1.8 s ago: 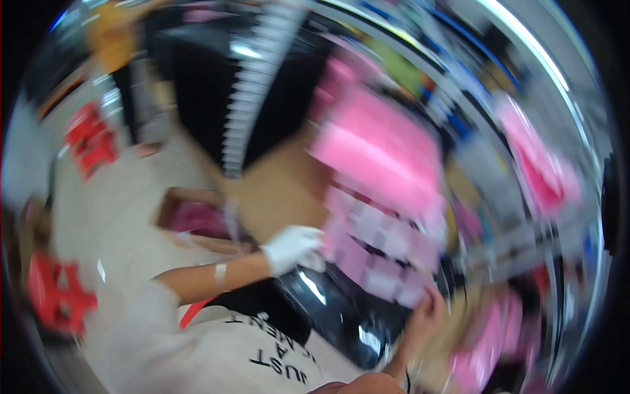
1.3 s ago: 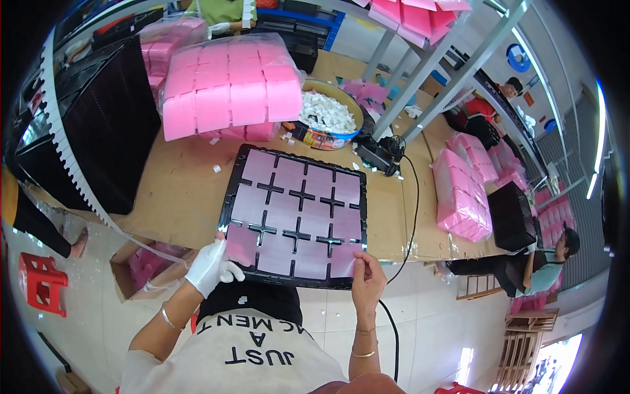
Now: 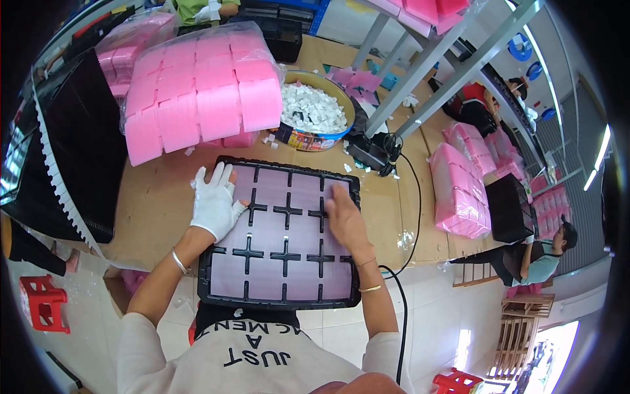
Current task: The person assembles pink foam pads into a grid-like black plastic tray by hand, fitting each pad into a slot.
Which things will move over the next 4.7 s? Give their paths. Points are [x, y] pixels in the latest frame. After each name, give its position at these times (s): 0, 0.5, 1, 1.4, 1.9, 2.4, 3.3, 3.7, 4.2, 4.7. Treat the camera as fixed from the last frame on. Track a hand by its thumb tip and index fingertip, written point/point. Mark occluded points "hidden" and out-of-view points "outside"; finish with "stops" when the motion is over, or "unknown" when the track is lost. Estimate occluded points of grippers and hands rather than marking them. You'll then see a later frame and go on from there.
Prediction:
left hand: [243, 201]/[231, 175] [233, 165]/[219, 149] [222, 271]/[194, 231] [223, 252]/[215, 217] [226, 263]/[226, 234] [226, 265]/[228, 235] [230, 307]/[234, 292] [226, 266]/[202, 228] [245, 303]/[237, 259] [282, 322]/[302, 282]
right hand: [331, 200]/[341, 186] [349, 187]/[363, 175] [335, 282]/[366, 258] [353, 268]/[365, 252] [346, 284]/[353, 282] [349, 287]/[354, 281] [333, 308]/[336, 298] [351, 280]/[368, 263] [353, 282]/[366, 259] [346, 276]/[368, 258]

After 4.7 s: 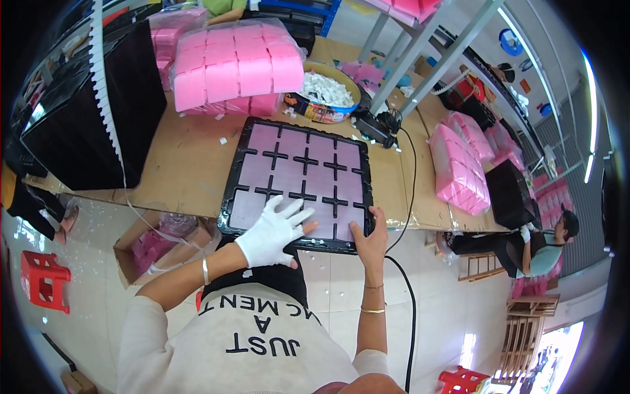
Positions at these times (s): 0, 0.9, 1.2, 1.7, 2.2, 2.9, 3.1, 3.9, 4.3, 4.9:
black plastic grid tray: [300, 181] [300, 183] [300, 183] [300, 183] [299, 183] [38, 126] hidden [73, 73] [79, 73] [61, 93]
left hand: [294, 266]/[313, 222] [316, 261]/[334, 229] [318, 266]/[337, 237] [334, 266]/[353, 243] [334, 245]/[345, 214] unknown
right hand: [353, 224]/[373, 208] [358, 230]/[361, 226] [360, 232]/[366, 221] [363, 234]/[369, 224] [375, 224]/[382, 209] [269, 178]/[263, 164] [247, 157]/[240, 147] [258, 149]/[250, 145] [276, 174]/[269, 170] [271, 207]/[267, 202]

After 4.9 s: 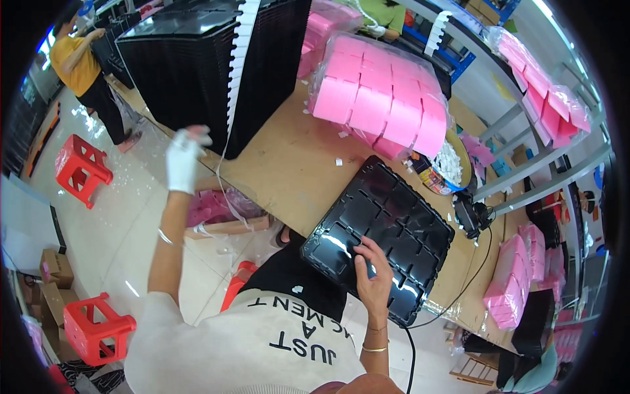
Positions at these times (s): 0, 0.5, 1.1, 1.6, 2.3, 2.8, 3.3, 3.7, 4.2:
long white strip of adhesive tabs: [236, 69] [262, 115] [316, 144] [285, 141] [257, 155] [358, 147] [297, 154] [291, 166] [275, 181]
small white adhesive tab: hidden hidden hidden [350, 196] [375, 179] hidden hidden hidden hidden
small white adhesive tab: hidden hidden hidden hidden hidden hidden [327, 240] [317, 252] [328, 252]
left hand: [194, 130]/[201, 127] [263, 192]/[262, 194] [318, 229]/[315, 229] [304, 198]/[299, 196] [293, 231]/[289, 230] [325, 246]/[313, 242] [323, 239]/[322, 235] [314, 237]/[314, 240] [278, 254]/[277, 254]
right hand: [361, 255]/[359, 248] [315, 231]/[314, 220] [323, 218]/[325, 213] [363, 194]/[364, 194] [379, 174]/[382, 172] [367, 187]/[369, 185] [336, 242]/[338, 234] [327, 252]/[332, 250] [338, 247]/[341, 247]

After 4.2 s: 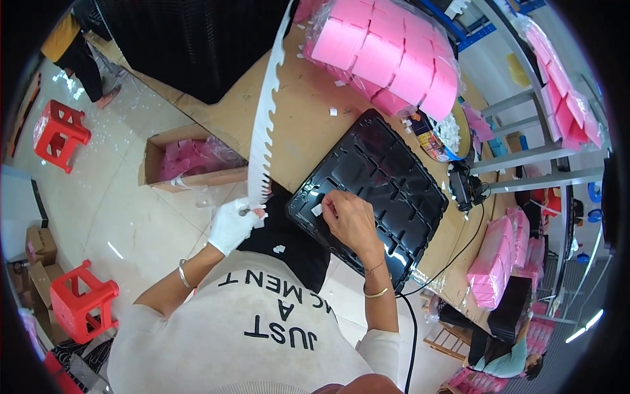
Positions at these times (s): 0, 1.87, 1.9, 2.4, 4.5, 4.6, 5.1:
long white strip of adhesive tabs: [263, 128] [277, 72] [278, 79] [289, 105] [293, 72] [292, 67] [271, 68]
small white adhesive tab: hidden hidden hidden hidden [317, 186] [316, 190] [388, 252]
left hand: [261, 209]/[261, 209] [292, 179]/[293, 171] [289, 179]/[290, 172] [308, 208]/[309, 204] [318, 189]/[312, 185] [317, 194]/[312, 190] [269, 168]/[264, 166]
right hand: [329, 205]/[331, 205] [375, 237]/[376, 239] [374, 237]/[376, 239] [369, 242]/[371, 243] [330, 193]/[333, 187] [327, 197]/[331, 195] [398, 253]/[402, 254]

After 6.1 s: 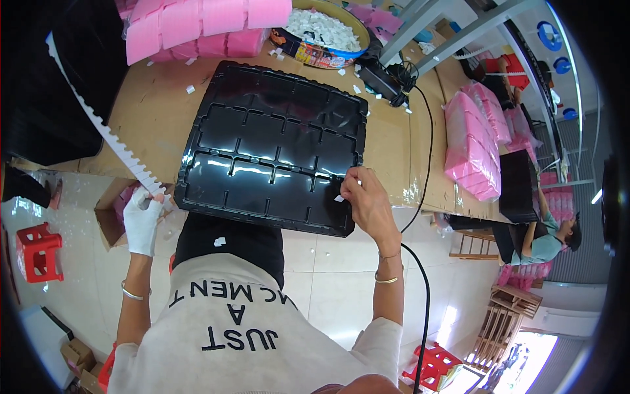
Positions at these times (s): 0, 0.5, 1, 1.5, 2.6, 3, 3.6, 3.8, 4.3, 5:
black plastic grid tray: [276, 145] [276, 145] [276, 147] [246, 124] [229, 120] stops
long white strip of adhesive tabs: [103, 133] [111, 114] [104, 136] [87, 110] hidden hidden [59, 101] [52, 105] [56, 94] hidden
small white adhesive tab: [340, 198] [334, 214] [335, 213] [308, 178] hidden hidden hidden hidden hidden hidden
small white adhesive tab: hidden hidden hidden hidden hidden [180, 150] [294, 69] [296, 69] [292, 68] hidden
left hand: [159, 196]/[157, 192] [159, 189]/[158, 181] [170, 182]/[169, 178] [157, 169]/[155, 162] [156, 162]/[158, 154] [172, 148]/[175, 147] [104, 170]/[103, 178] [99, 171]/[98, 175] [112, 159]/[111, 160] [146, 63]/[141, 60]
right hand: [349, 192]/[351, 190] [340, 206]/[343, 203] [342, 207]/[342, 203] [316, 171]/[315, 171] [337, 40]/[342, 31] [186, 145]/[188, 138] [305, 62]/[301, 59] [304, 63]/[301, 61] [295, 66]/[297, 63] [341, 38]/[348, 25]

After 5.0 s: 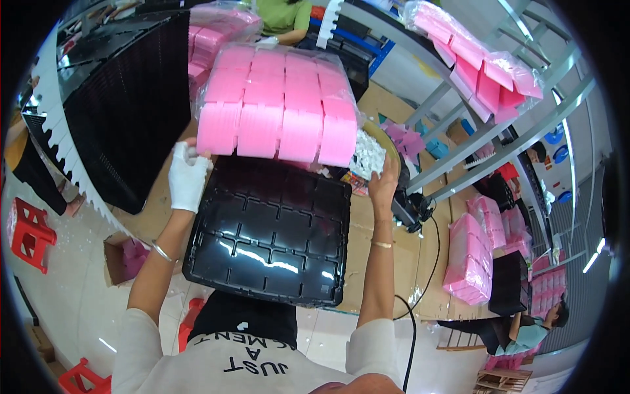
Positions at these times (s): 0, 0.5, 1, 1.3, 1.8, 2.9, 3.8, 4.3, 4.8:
pink slotted foam sheet: [279, 103] [274, 103] [275, 101] [272, 98] [265, 220] [287, 236] [269, 229] stops
left hand: [207, 151]/[201, 143] [194, 134]/[191, 139] [190, 111]/[189, 110] [185, 90]/[186, 92] [194, 255]/[197, 262] [191, 236]/[190, 244] [263, 220]/[252, 187] [244, 186]/[227, 168] [229, 157]/[225, 156]
right hand: [377, 167]/[385, 156] [343, 158]/[355, 151] [354, 149]/[354, 141] [359, 138]/[359, 135] [340, 277]/[340, 275] [324, 280]/[330, 278] [306, 216]/[321, 198] [336, 195]/[346, 185] [338, 189]/[353, 190]

